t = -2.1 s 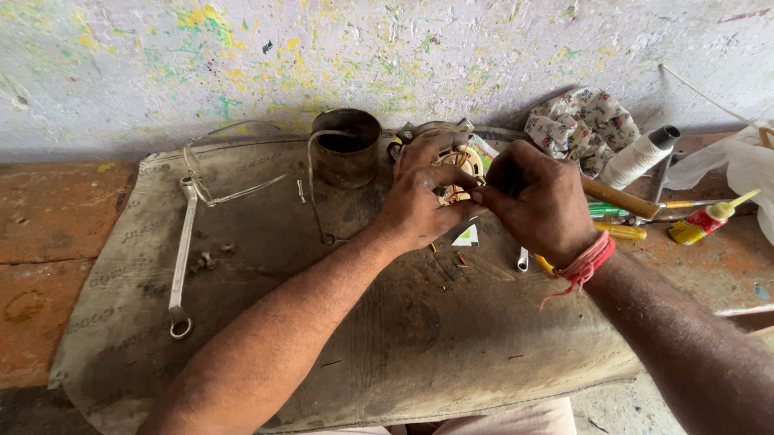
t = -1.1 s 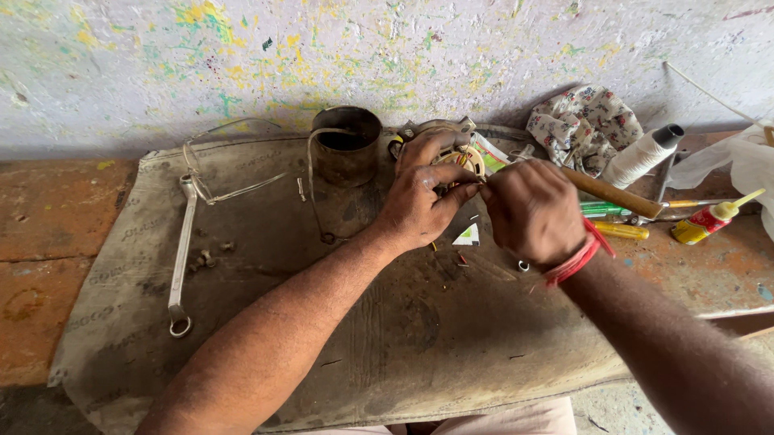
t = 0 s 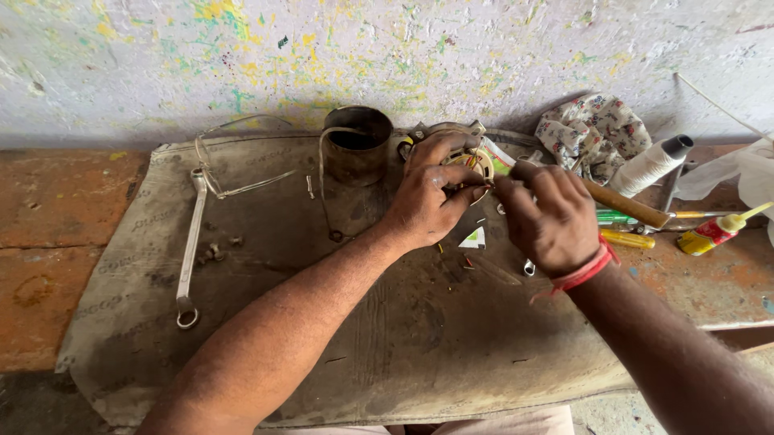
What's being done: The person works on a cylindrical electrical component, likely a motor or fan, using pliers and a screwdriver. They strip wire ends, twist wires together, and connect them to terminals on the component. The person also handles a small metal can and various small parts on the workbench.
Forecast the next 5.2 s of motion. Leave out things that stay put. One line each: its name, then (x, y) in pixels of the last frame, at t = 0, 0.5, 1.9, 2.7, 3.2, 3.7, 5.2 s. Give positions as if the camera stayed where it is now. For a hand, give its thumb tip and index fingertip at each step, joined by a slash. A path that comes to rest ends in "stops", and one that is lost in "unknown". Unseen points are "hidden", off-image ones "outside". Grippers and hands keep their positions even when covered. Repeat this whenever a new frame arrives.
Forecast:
grey electrical cable: (322, 174) (322, 174) (314, 176) (371, 174) stops
left hand: (483, 192)/(481, 186) (482, 194)/(479, 186) (383, 241)/(380, 230) (479, 187)/(472, 183) (473, 183)/(471, 175) (474, 188)/(469, 183) (469, 201)/(468, 191)
right hand: (509, 194)/(505, 177) (511, 189)/(511, 183) (488, 186)/(484, 190) (482, 183)/(488, 180) (488, 194)/(497, 190) (486, 191)/(493, 184) (495, 203)/(495, 191)

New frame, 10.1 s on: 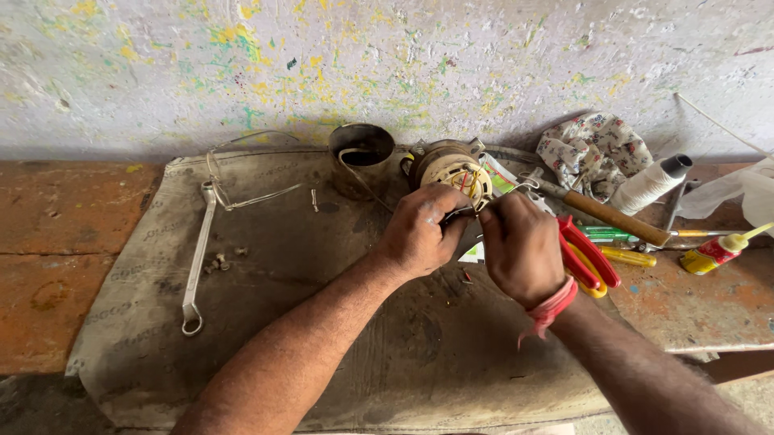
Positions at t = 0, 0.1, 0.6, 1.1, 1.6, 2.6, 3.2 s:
left hand: (466, 220)/(466, 206) (463, 221)/(466, 207) (463, 219)/(467, 205) (470, 213)/(469, 204) (456, 196)/(466, 192) (458, 191)/(453, 185) (460, 192)/(459, 172)
right hand: (485, 214)/(490, 214) (486, 213)/(486, 221) (501, 228)/(490, 208) (490, 217)/(483, 230) (480, 184)/(479, 161) (471, 192)/(472, 182) (473, 189)/(480, 188)

